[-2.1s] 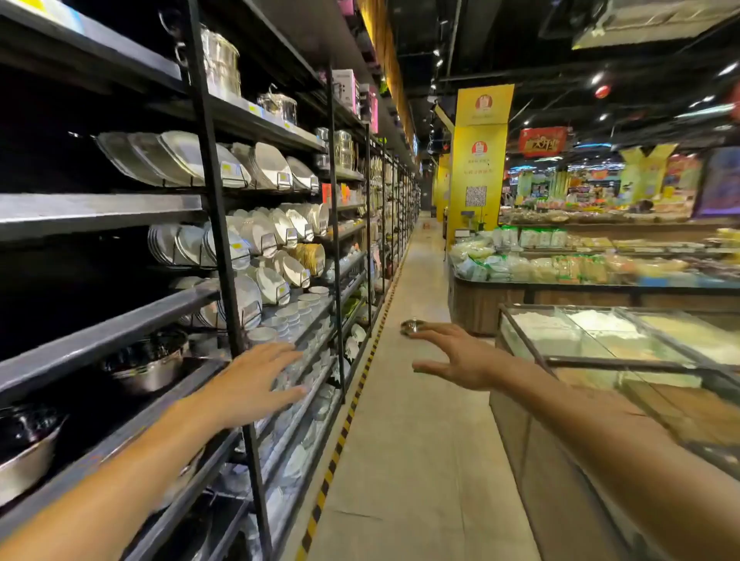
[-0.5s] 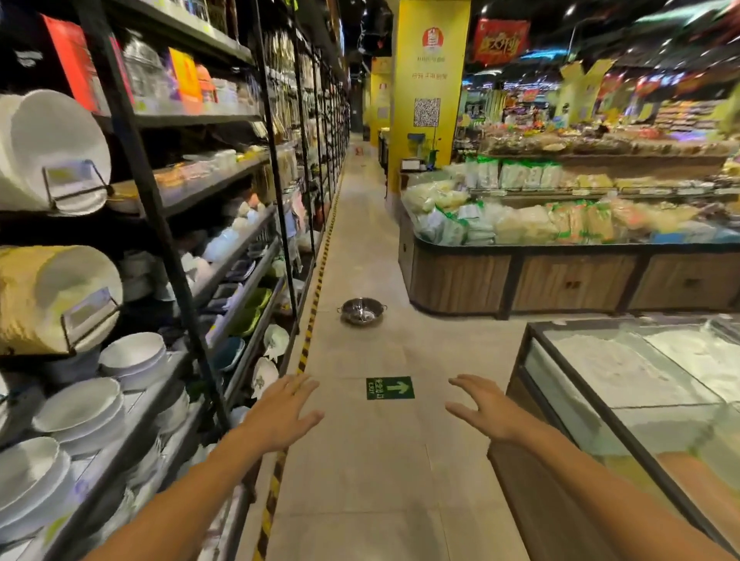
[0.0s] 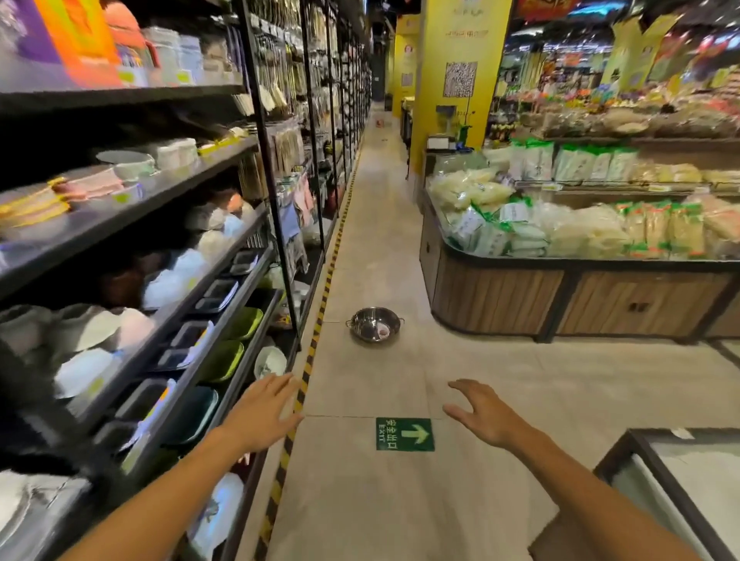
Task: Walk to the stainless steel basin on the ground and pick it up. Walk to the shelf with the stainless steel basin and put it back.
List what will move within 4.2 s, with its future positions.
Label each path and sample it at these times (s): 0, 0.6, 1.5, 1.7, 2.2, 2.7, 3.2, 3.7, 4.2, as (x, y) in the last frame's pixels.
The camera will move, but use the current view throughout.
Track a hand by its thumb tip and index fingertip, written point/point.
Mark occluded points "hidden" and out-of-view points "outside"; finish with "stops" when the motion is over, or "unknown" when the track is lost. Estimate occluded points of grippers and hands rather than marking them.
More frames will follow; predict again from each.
divided stainless steel basin: (375, 325) (375, 325) (375, 325) (375, 325) (375, 325) (375, 322) (373, 305) (370, 225) (371, 204)
left hand: (305, 407)/(299, 374) (331, 282)/(328, 274) (350, 233)/(343, 247) (350, 249)/(343, 254) (357, 300)/(348, 304) (359, 326)/(348, 320) (355, 304)/(344, 299) (347, 225)/(339, 214) (349, 198)/(338, 193)
right hand: (444, 405)/(450, 384) (402, 290)/(410, 285) (397, 245)/(402, 247) (399, 254)/(405, 256) (398, 305)/(403, 304) (393, 323)/(401, 317) (393, 305)/(401, 300) (393, 223)/(400, 217) (396, 203)/(404, 196)

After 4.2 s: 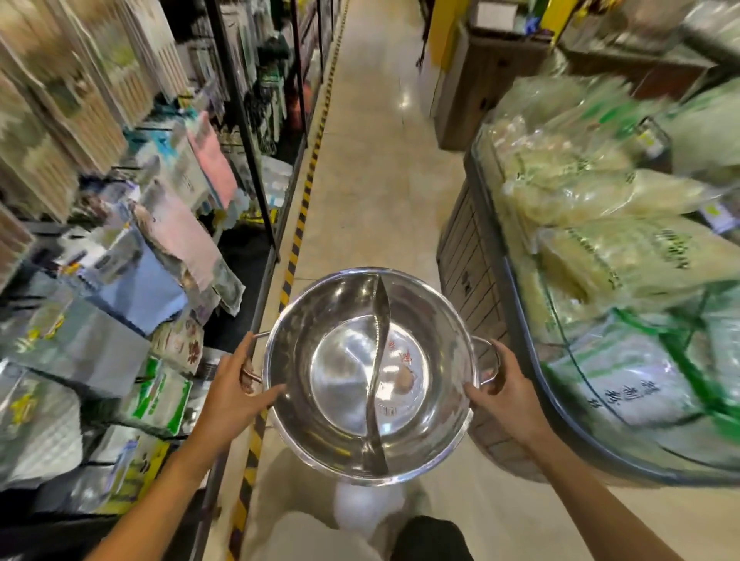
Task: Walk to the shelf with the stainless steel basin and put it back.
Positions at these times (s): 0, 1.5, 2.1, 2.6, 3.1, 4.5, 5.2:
divided stainless steel basin: (371, 375) outside hidden hidden hidden hidden hidden
right hand: (460, 389)/(488, 341) outside unknown

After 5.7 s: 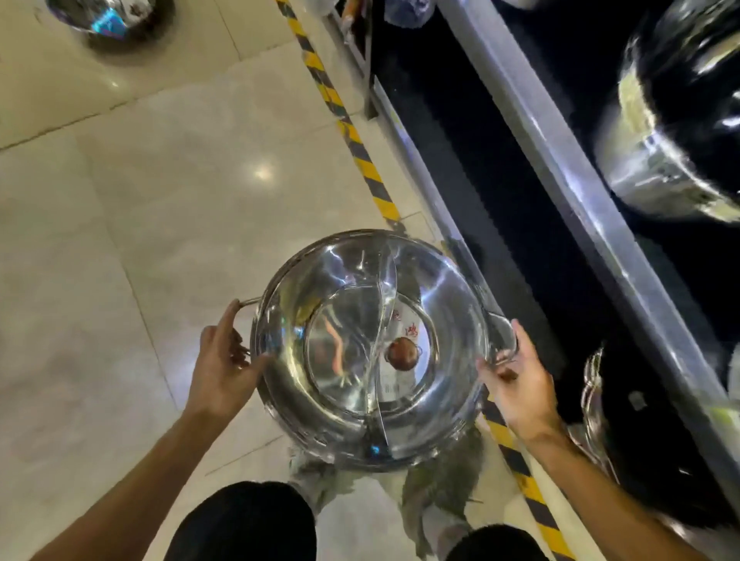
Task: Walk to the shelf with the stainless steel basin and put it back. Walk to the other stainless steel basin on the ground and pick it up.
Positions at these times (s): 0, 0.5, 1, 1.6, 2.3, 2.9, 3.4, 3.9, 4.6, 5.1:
divided stainless steel basin: (371, 349) (428, 250) (458, 239) (498, 252) (532, 258) (533, 265) (555, 268) (545, 246) (545, 246) hidden
left hand: (270, 351)/(239, 299) (361, 233)/(347, 200) (392, 222)/(386, 204) (430, 223)/(416, 186) (475, 248)/(463, 195) (471, 261)/(475, 227) (489, 269)/(504, 239) (405, 304)/(406, 272) unknown
right hand: (477, 365)/(511, 322) (506, 257)/(543, 241) (541, 245)/(569, 242) (528, 306)/(590, 269) (556, 306)/(592, 295) (504, 318)/(521, 290) (521, 317)/(543, 292) (463, 311)/(478, 285) unknown

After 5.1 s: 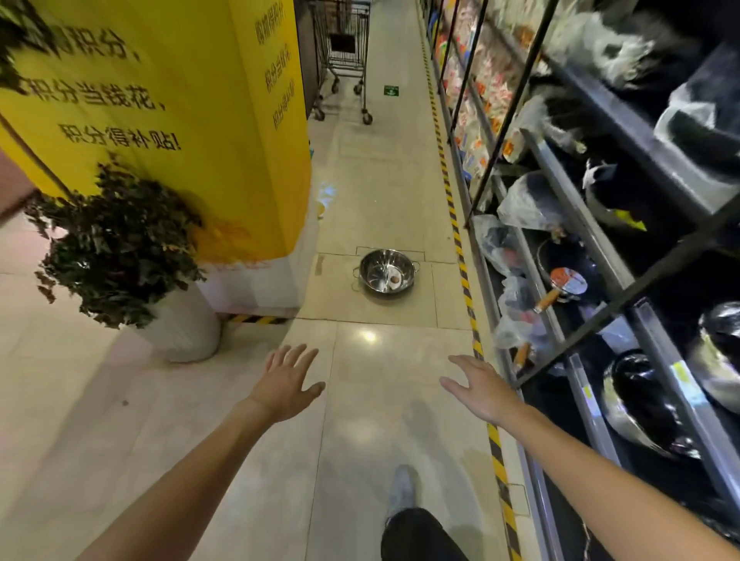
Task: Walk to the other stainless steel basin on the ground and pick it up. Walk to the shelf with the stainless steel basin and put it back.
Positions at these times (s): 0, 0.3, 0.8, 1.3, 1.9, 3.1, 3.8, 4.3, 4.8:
divided stainless steel basin: (386, 272) (386, 272) (386, 272) (386, 272) (386, 272) (401, 207) (433, 152) (446, 178) (430, 233)
left hand: (323, 381)/(315, 347) (342, 295)/(335, 273) (359, 217)/(350, 206) (369, 197)/(361, 193) (371, 258)/(362, 254) (375, 214)/(358, 195) (399, 151)/(380, 127) (403, 171)/(397, 139) (400, 199)/(412, 184)
right hand: (443, 379)/(451, 357) (442, 292)/(450, 280) (442, 209)/(448, 206) (439, 192)/(444, 193) (418, 250)/(423, 246) (430, 211)/(441, 197) (470, 167)/(493, 150) (487, 196)/(518, 184) (460, 272)/(503, 279)

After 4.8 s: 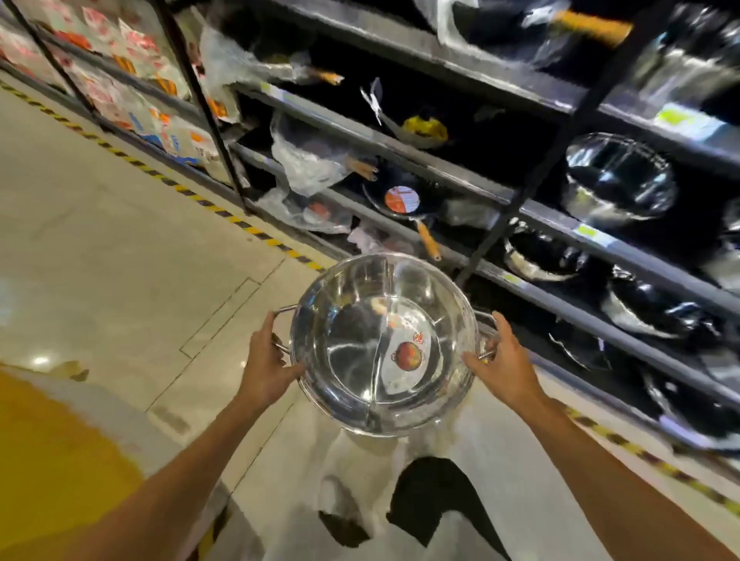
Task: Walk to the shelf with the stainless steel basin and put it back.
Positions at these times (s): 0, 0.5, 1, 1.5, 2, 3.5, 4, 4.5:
divided stainless steel basin: (385, 344) (581, 434) (623, 426) (563, 386) (506, 377) (502, 322) (504, 313) (504, 305)
left hand: (322, 360)/(283, 308) (510, 420)/(480, 348) (581, 427)/(535, 362) (511, 392)/(478, 355) (473, 388)/(445, 371) (482, 337)/(463, 317) (482, 321)/(464, 307) (480, 315)/(467, 302)
right hand: (461, 349)/(494, 312) (669, 479)/(721, 452) (699, 457)/(732, 424) (624, 393)/(640, 359) (546, 369)/(550, 356) (541, 321)/(557, 310) (530, 329)/(538, 316) (524, 322)/(540, 310)

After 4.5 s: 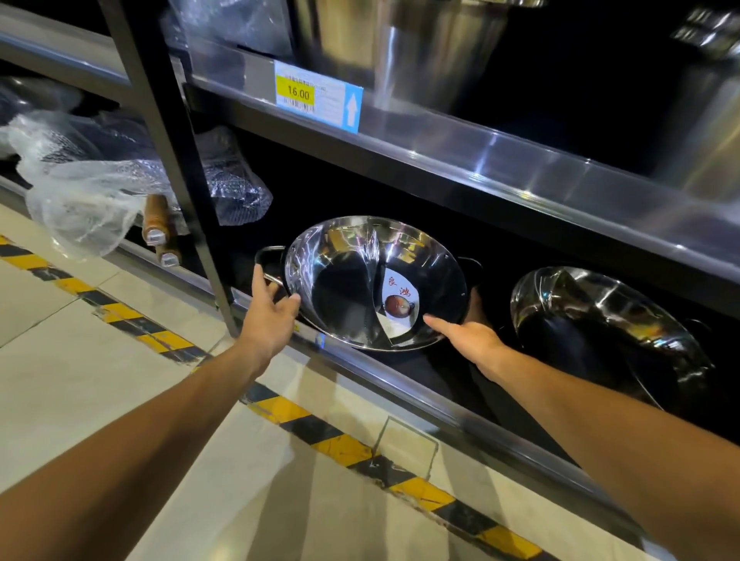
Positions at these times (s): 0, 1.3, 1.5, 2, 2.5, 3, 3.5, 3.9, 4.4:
divided stainless steel basin: (610, 341) (610, 341) (610, 341) (610, 341) (610, 341) (626, 362) (615, 356) (611, 351) (609, 351)
divided stainless steel basin: (375, 282) (371, 261) (366, 253) (364, 246) stops
left hand: (296, 298)/(261, 266) (321, 350)/(330, 305) (309, 326)/(312, 285) (308, 315)/(305, 271) (464, 390)/(473, 341) (505, 382)/(522, 346) (499, 395)/(536, 354) (496, 381)/(527, 330) (406, 339)/(399, 288)
right hand: (422, 319)/(466, 292) (414, 343)/(424, 299) (399, 338)/(409, 295) (388, 336)/(401, 286) (544, 374)/(543, 333) (653, 462)/(644, 418) (655, 465)/(665, 418) (630, 463)/(657, 409) (626, 454)/(645, 408)

